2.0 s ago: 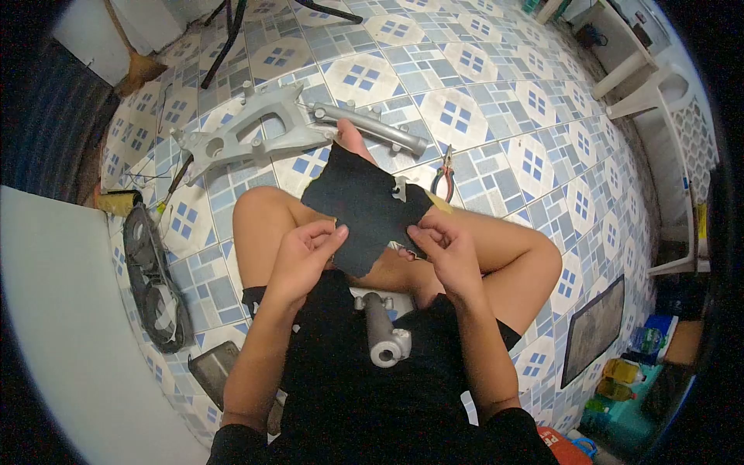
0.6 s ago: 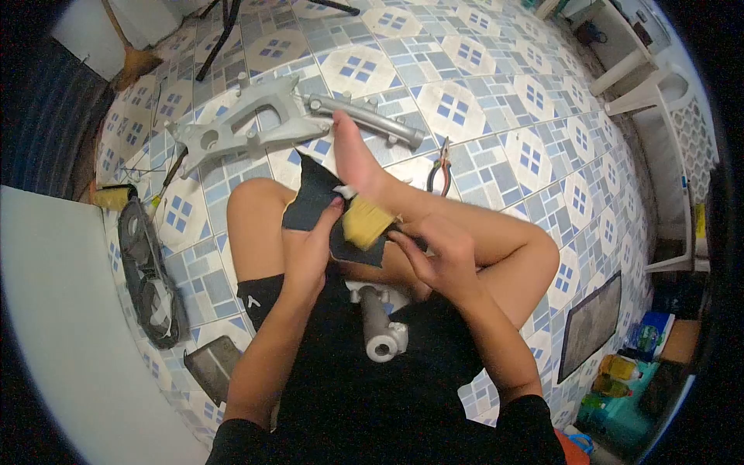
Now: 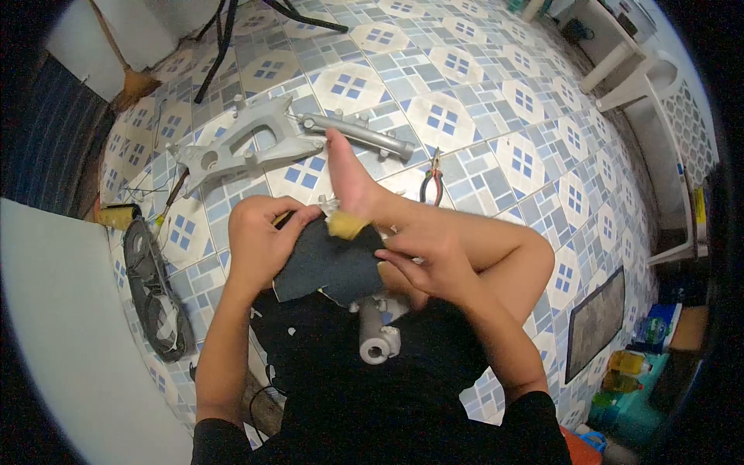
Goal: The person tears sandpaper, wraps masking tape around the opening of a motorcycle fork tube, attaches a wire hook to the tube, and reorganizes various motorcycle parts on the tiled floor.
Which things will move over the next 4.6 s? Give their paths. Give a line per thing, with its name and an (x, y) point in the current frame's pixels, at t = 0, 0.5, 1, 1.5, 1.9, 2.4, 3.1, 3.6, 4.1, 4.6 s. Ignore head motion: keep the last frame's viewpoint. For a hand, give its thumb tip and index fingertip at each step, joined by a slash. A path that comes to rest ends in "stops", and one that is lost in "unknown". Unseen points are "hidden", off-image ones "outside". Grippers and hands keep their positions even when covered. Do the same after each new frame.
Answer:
large black sandpaper sheet: (329, 258) (241, 202) (212, 197) stops
small sandpaper piece: hidden (435, 236) (381, 236) (376, 251) (380, 272) (371, 270) (339, 269) (325, 280) (314, 280) (317, 278)
wire hook: hidden hidden hidden hidden hidden hidden (391, 354) (399, 400) (378, 448) (379, 421)
left hand: (314, 214)/(306, 210) (218, 188)/(213, 197) (350, 243)/(347, 228) (367, 253)/(371, 232) (367, 273)/(372, 254) (366, 274)/(364, 256) (332, 279)/(332, 257) (326, 287)/(329, 264) (318, 290)/(322, 265) (320, 285)/(322, 260)
right hand: (387, 257)/(383, 243) (416, 244)/(411, 238) (382, 224)/(377, 209) (386, 251)/(385, 233) (396, 268)/(388, 253) (389, 271)/(384, 254) (402, 360)/(397, 347) (426, 440)/(434, 437) outside outside

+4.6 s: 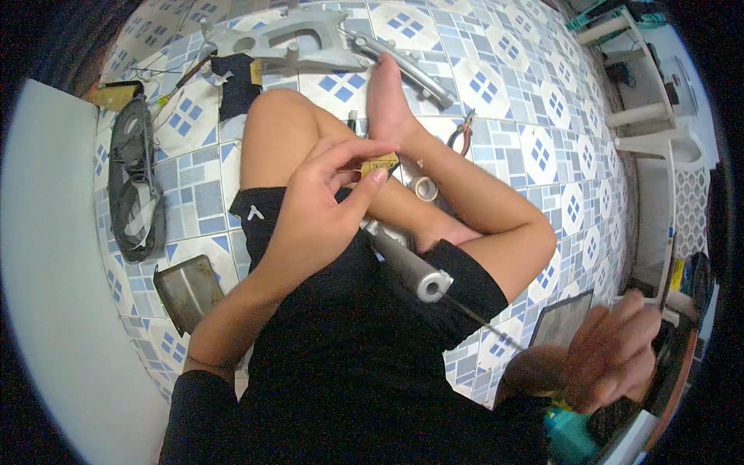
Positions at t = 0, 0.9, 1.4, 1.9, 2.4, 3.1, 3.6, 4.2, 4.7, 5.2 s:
small sandpaper piece: (379, 166) (402, 186) (402, 186) (394, 168) (392, 172) (455, 193) (473, 221) (460, 202) (454, 205) (477, 224)
wire hook: (488, 327) (541, 258) (531, 260) (461, 323) (497, 345) (556, 273) (551, 253) stops
left hand: (381, 175)/(390, 148) (403, 195)/(416, 171) (406, 193)/(415, 172) (395, 176)/(406, 155) (392, 181)/(404, 163) (453, 199)/(460, 184) (468, 227)/(469, 205) (443, 209)/(457, 192) (440, 216)/(458, 202) (465, 234)/(483, 222)
right hand: (603, 384)/(621, 378) (640, 249)/(648, 215) (646, 267)/(672, 219) (648, 402)/(614, 418) (648, 396)/(646, 396) (601, 279)/(606, 277) (589, 267)/(602, 263) (460, 216)/(452, 207) (455, 213)/(446, 205) (478, 230)/(473, 225)

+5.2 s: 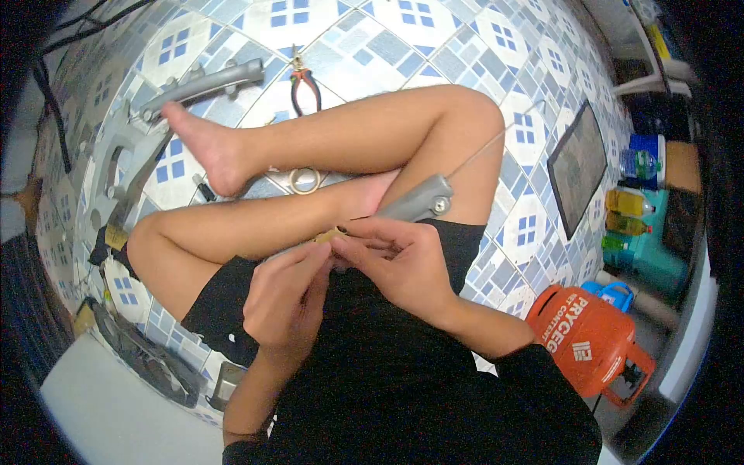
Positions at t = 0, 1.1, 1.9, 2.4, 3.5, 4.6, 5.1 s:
small sandpaper piece: (331, 236) (543, 133) (550, 128) (554, 127) (552, 112) (350, 190) (247, 265)
silver fork tube: (409, 207) hidden hidden hidden (376, 221) (321, 253) (243, 310)
wire hook: (498, 136) (538, 120) (539, 123) (537, 125) (473, 139) (299, 81) (227, 97)
left hand: (325, 262)/(324, 245) (551, 131)/(543, 124) (548, 133)/(542, 131) (547, 135)/(539, 129) (428, 166)/(421, 158) (309, 204)/(296, 196) (223, 265)/(210, 254)
right hand: (338, 244)/(335, 231) (553, 144)/(539, 134) (557, 136)/(544, 120) (567, 138)/(551, 123) (558, 112)/(563, 101) (357, 210)/(354, 160) (256, 277)/(237, 234)

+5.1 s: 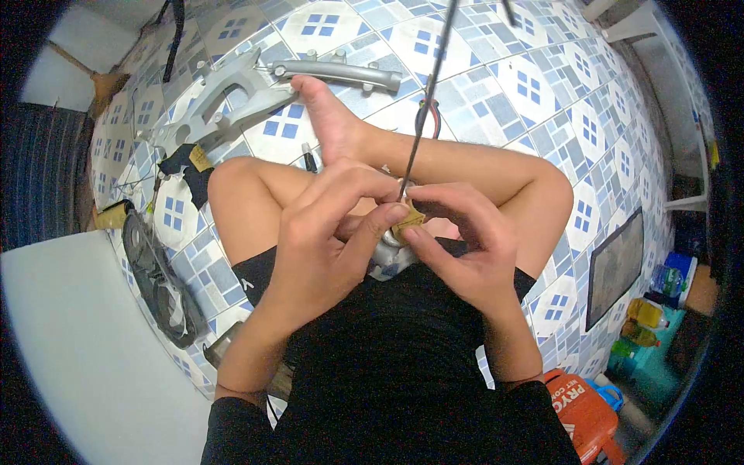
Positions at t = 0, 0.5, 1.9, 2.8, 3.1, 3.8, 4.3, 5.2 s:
small sandpaper piece: (408, 220) (378, 233) (358, 231) (367, 201) (377, 193) (379, 199) (385, 199) (381, 214)
silver fork tube: (391, 252) (352, 267) (340, 263) (342, 249) (353, 240) (364, 233) (367, 230) (361, 235)
wire hook: (429, 95) (409, 86) (352, 104) (405, 86) (403, 116) (379, 187) (388, 187) (386, 202)
left hand: (401, 208)/(398, 194) (364, 211)/(366, 196) (342, 209)/(338, 195) (343, 214)/(342, 190) (357, 212)/(355, 188) (368, 220)/(362, 190) (381, 221)/(371, 190) (388, 229)/(374, 199)
right hand: (406, 233)/(417, 192) (383, 246)/(393, 193) (371, 226)/(359, 197) (368, 199)/(369, 180) (379, 196)/(382, 170) (385, 199)/(390, 176) (390, 206)/(397, 172) (388, 224)/(397, 190)

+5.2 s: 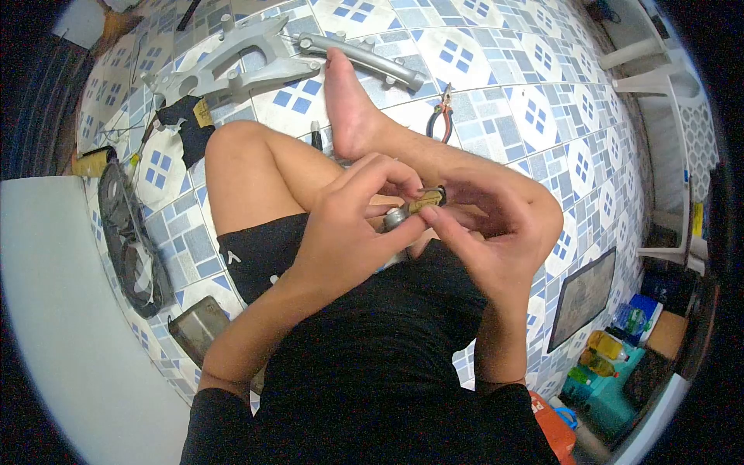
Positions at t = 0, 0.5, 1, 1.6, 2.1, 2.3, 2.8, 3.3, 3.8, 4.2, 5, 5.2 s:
small sandpaper piece: (427, 200) (429, 213) (425, 221) (418, 209) (433, 199) (438, 196) (438, 197) (444, 199) (446, 202) (448, 206) (436, 217) (435, 211)
silver fork tube: (395, 219) (401, 229) (401, 237) (400, 228) (408, 225) (417, 226) (400, 221) (408, 215) (412, 219) (417, 223) (412, 229) (411, 228)
wire hook: (430, 189) (439, 204) (421, 201) (422, 194) (438, 192) (437, 188) (439, 187) (447, 182) (454, 186) (457, 187) (438, 200) (432, 204)
left hand: (424, 218)/(416, 185) (429, 239)/(423, 193) (425, 250)/(415, 201) (412, 218)/(404, 196) (420, 211)/(416, 196) (418, 210)/(416, 194) (426, 215)/(426, 196) (438, 223)/(432, 201) (436, 219)/(431, 199) (434, 235)/(428, 199) (434, 242)/(414, 193) (432, 237)/(408, 191)
right hand: (433, 211)/(447, 180) (437, 221)/(445, 189) (434, 225)/(437, 195) (434, 226)/(436, 186) (431, 217)/(444, 185) (435, 208)/(451, 182) (445, 208)/(456, 189) (453, 209)/(460, 188) (453, 214)/(463, 191) (455, 213)/(470, 188) (445, 226)/(450, 207) (445, 221)/(449, 203)

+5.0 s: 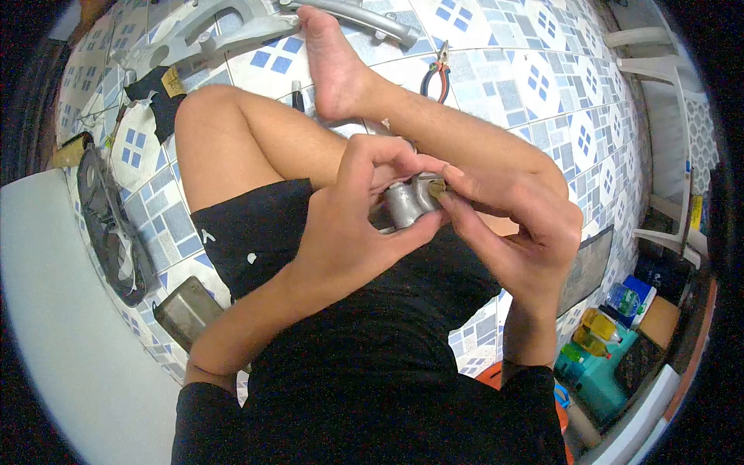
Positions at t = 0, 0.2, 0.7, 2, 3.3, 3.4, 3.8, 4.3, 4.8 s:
small sandpaper piece: (437, 187) (436, 179) (436, 175) (401, 177) (392, 156) (392, 161) (407, 172) (419, 185) (422, 178)
silver fork tube: (407, 201) (406, 199) (402, 199) (373, 203) (369, 195) (370, 194) (372, 212) (379, 208) (388, 205)
wire hook: (440, 165) (432, 170) (433, 158) (397, 157) (388, 145) (386, 146) (393, 164) (423, 180) (422, 169)
left hand: (433, 217)/(409, 156) (430, 210)/(401, 153) (428, 210)/(396, 159) (390, 214)/(380, 164) (382, 195)/(375, 156) (380, 197)/(375, 161) (387, 207)/(382, 178) (404, 224)/(375, 169) (406, 224)/(393, 159)
right hand: (448, 199)/(456, 174) (448, 191)/(454, 169) (444, 189)/(461, 167) (425, 198)/(426, 173) (429, 194)/(415, 169) (423, 190)/(412, 168) (408, 175)/(409, 143) (420, 202)/(421, 177) (435, 191)/(436, 169)

